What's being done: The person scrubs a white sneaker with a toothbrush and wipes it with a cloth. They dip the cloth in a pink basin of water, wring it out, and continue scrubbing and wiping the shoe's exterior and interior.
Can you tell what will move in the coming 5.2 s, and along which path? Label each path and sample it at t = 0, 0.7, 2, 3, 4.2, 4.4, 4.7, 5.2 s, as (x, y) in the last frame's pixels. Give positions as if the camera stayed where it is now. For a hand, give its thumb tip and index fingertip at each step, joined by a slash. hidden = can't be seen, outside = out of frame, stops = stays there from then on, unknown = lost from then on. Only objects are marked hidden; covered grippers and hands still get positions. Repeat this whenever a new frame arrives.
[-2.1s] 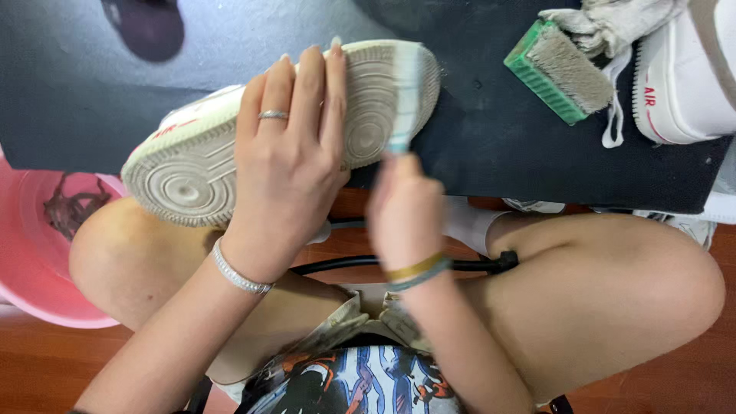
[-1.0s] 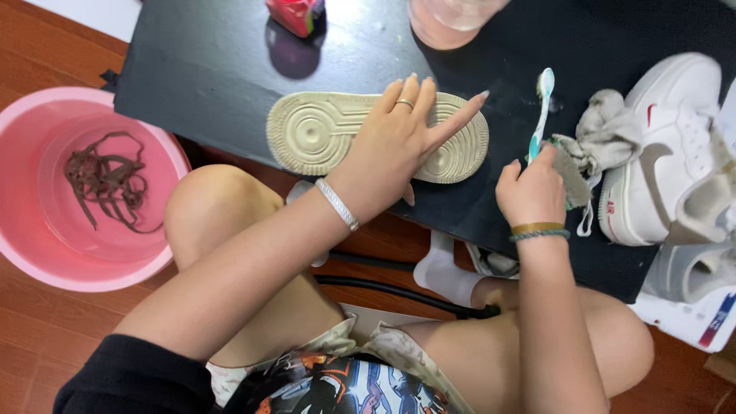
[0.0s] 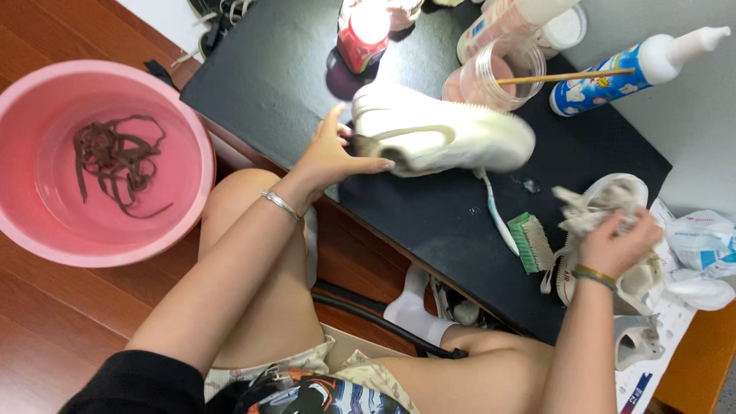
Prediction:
white sneaker with tan swoosh: (437, 132) (221, 55) stops
off-white cleaning cloth: (598, 213) (255, 69) (106, 166) (55, 136) outside outside outside (44, 96)
left hand: (385, 170)/(343, 108) (334, 159)/(329, 66) (150, 186)/(155, 179) (74, 143)/(72, 149) (32, 116)/(88, 118) (48, 119)/(102, 125) (70, 130)/(100, 147) (78, 129)/(82, 130)
right hand: (617, 218)/(633, 211) (419, 95)/(436, 33) (189, 173)/(181, 168) (175, 168)/(178, 168) (17, 96)/(24, 87) outside (75, 31)/(84, 34) (176, 150)/(155, 125)

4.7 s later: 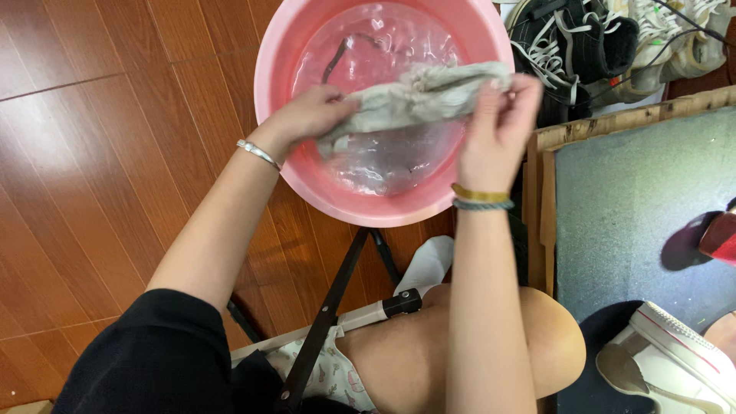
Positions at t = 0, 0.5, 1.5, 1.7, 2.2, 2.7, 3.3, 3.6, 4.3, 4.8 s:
off-white cleaning cloth: (408, 101) (395, 111) (437, 128) (418, 108) (377, 146) (402, 132) (384, 128) (375, 129) (373, 96) (391, 113)
left hand: (353, 97)/(353, 117) (380, 131)/(374, 123) (389, 134)/(393, 129) (385, 129)/(367, 144) (355, 155)/(373, 127) (385, 129)/(391, 114) (381, 134)/(372, 107) (369, 103)/(363, 103) (369, 75)/(363, 87) (346, 87)/(368, 88)
right hand: (490, 76)/(491, 80) (403, 161)/(405, 122) (487, 138)/(488, 130) (469, 106)/(467, 110) (399, 163)/(385, 128) (419, 132)/(412, 118) (395, 153)/(396, 108) (384, 162)/(399, 118) (405, 109)/(408, 83) (446, 98)/(411, 83)

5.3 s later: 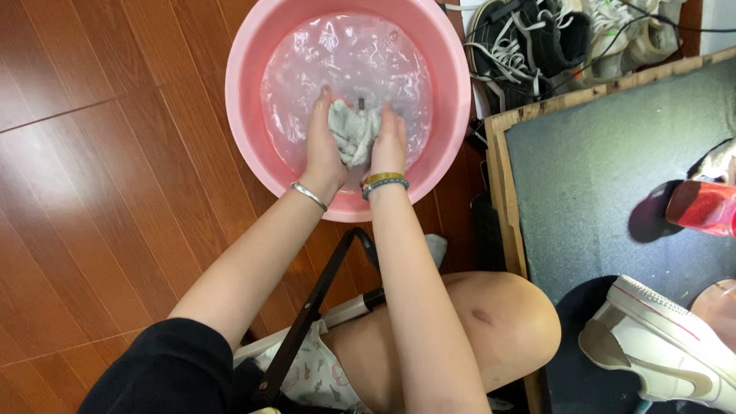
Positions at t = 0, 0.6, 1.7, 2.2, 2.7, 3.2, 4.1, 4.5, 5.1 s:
off-white cleaning cloth: (354, 131) (380, 119) (379, 136) (359, 137) (381, 125) (398, 131) (384, 102) (383, 101) (292, 83)
left hand: (332, 97)/(346, 101) (362, 78)/(375, 99) (379, 97)/(382, 86) (377, 152)/(370, 116) (400, 144)/(394, 137) (402, 145)/(394, 139) (385, 125)/(372, 88) (371, 85)/(349, 83) (204, 3)/(186, 26)
right hand: (389, 107)/(378, 110) (393, 90)/(375, 102) (408, 100)/(395, 105) (335, 115)/(335, 101) (382, 76)/(372, 112) (436, 85)/(409, 111) (394, 97)/(410, 88) (411, 89)/(417, 97) (377, 120)/(367, 113)

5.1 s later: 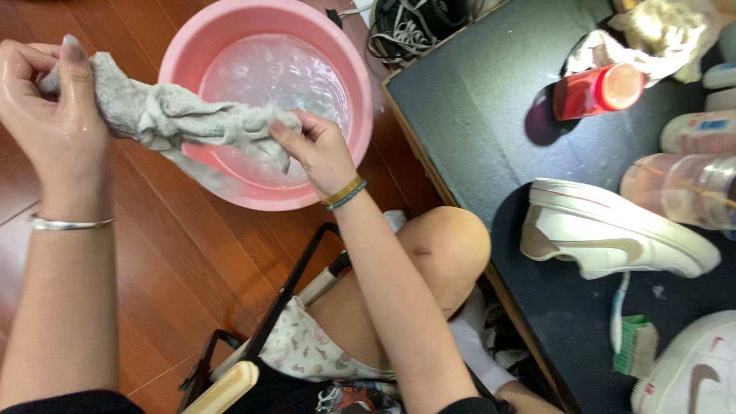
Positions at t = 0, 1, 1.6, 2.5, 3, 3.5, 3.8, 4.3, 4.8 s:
white sneaker with tan swoosh: (615, 230) (615, 230) (615, 230) (615, 230) (615, 230) (615, 230) (615, 230) (624, 304) (577, 297)
off-white cleaning cloth: (184, 118) outside (683, 396) outside (593, 362) outside outside (527, 348) (568, 383)
left hand: (79, 71)/(73, 94) outside outside/(665, 390) outside/(667, 407) (578, 342)/(583, 358) (597, 412)/(643, 406) (524, 306)/(529, 289) (514, 260)/(528, 245) (489, 229)/(517, 224)
right hand: (275, 131)/(267, 128) outside outside outside (587, 408)/(586, 370) (583, 412)/outside outside (566, 364)/(556, 332) (609, 409)/(603, 372)

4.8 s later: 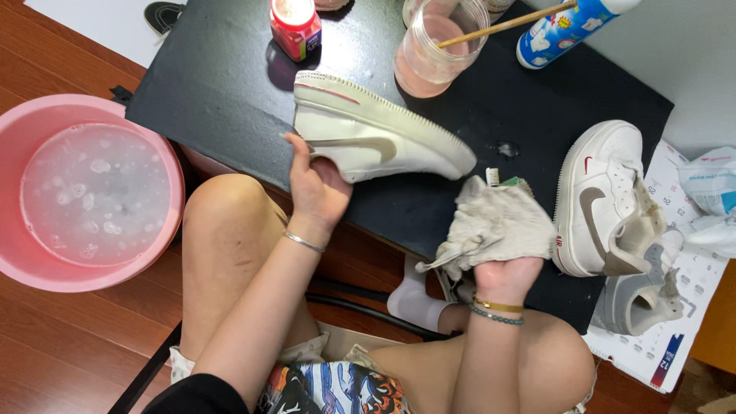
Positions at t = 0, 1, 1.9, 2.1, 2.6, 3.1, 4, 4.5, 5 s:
white sneaker with tan swoosh: (374, 132) (393, 206) (391, 191) (397, 183) (416, 180) (402, 188) (431, 171) (403, 163) (399, 163)
off-white cleaning cloth: (497, 224) (436, 156) (411, 131) (419, 107) (544, 174) (453, 187) (556, 262) (434, 118) (444, 203)
left hand: (283, 134)/(329, 119) (398, 115)/(407, 137) (380, 110)/(394, 121) (380, 106)/(396, 117) (423, 110)/(419, 139) (422, 112)/(420, 142) (377, 107)/(404, 125) (347, 114)/(368, 118) (332, 128)/(351, 121)
right hand: (543, 220)/(517, 192) (409, 188)/(432, 143) (409, 122)/(421, 113) (450, 74)/(451, 86) (532, 126)/(519, 132) (420, 206)/(421, 191) (429, 257)/(430, 236) (421, 137)/(420, 120) (416, 210)/(406, 197)

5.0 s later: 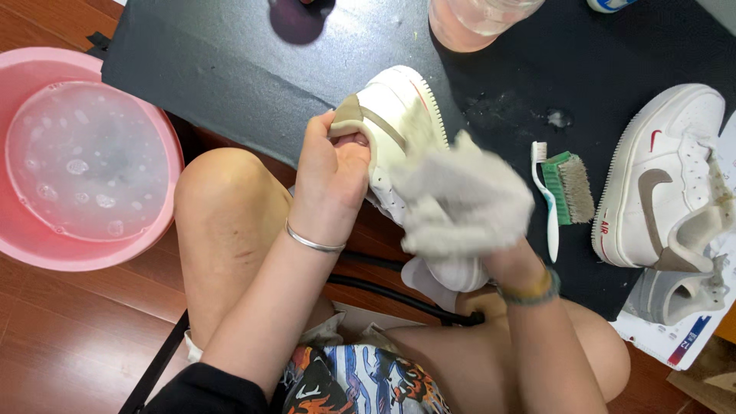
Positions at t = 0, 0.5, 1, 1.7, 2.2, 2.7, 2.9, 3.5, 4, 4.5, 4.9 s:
white sneaker with tan swoosh: (414, 161) (410, 168) (399, 173) (420, 173) (418, 173) (408, 164) (404, 159) (424, 189) (439, 189) stops
white and teal toothbrush: (549, 199) (549, 199) (549, 199) (549, 199) (549, 199) (546, 204) (538, 211) (563, 295) (451, 266) (453, 265) (448, 268)
off-white cleaning cloth: (466, 201) (578, 287) (439, 156) (532, 232) (512, 275) (501, 146) stops
left hand: (334, 113)/(357, 102) (325, 103)/(345, 96) (336, 92)/(354, 89) (348, 87)/(368, 87) (354, 79)/(374, 84) (346, 96)/(370, 106) (338, 103)/(383, 108) (391, 185)/(419, 201) (390, 214)/(425, 201) (388, 215)/(422, 205) (386, 219)/(421, 208)
right hand: (434, 221)/(422, 204) (541, 254)/(532, 236) (441, 189)/(427, 156) (426, 253)/(409, 201) (489, 248)/(479, 233) (538, 218)/(556, 203) (527, 222)/(551, 218) (551, 319)/(522, 319) (440, 279)/(441, 278) (446, 280)/(442, 275) (446, 288)/(439, 282)

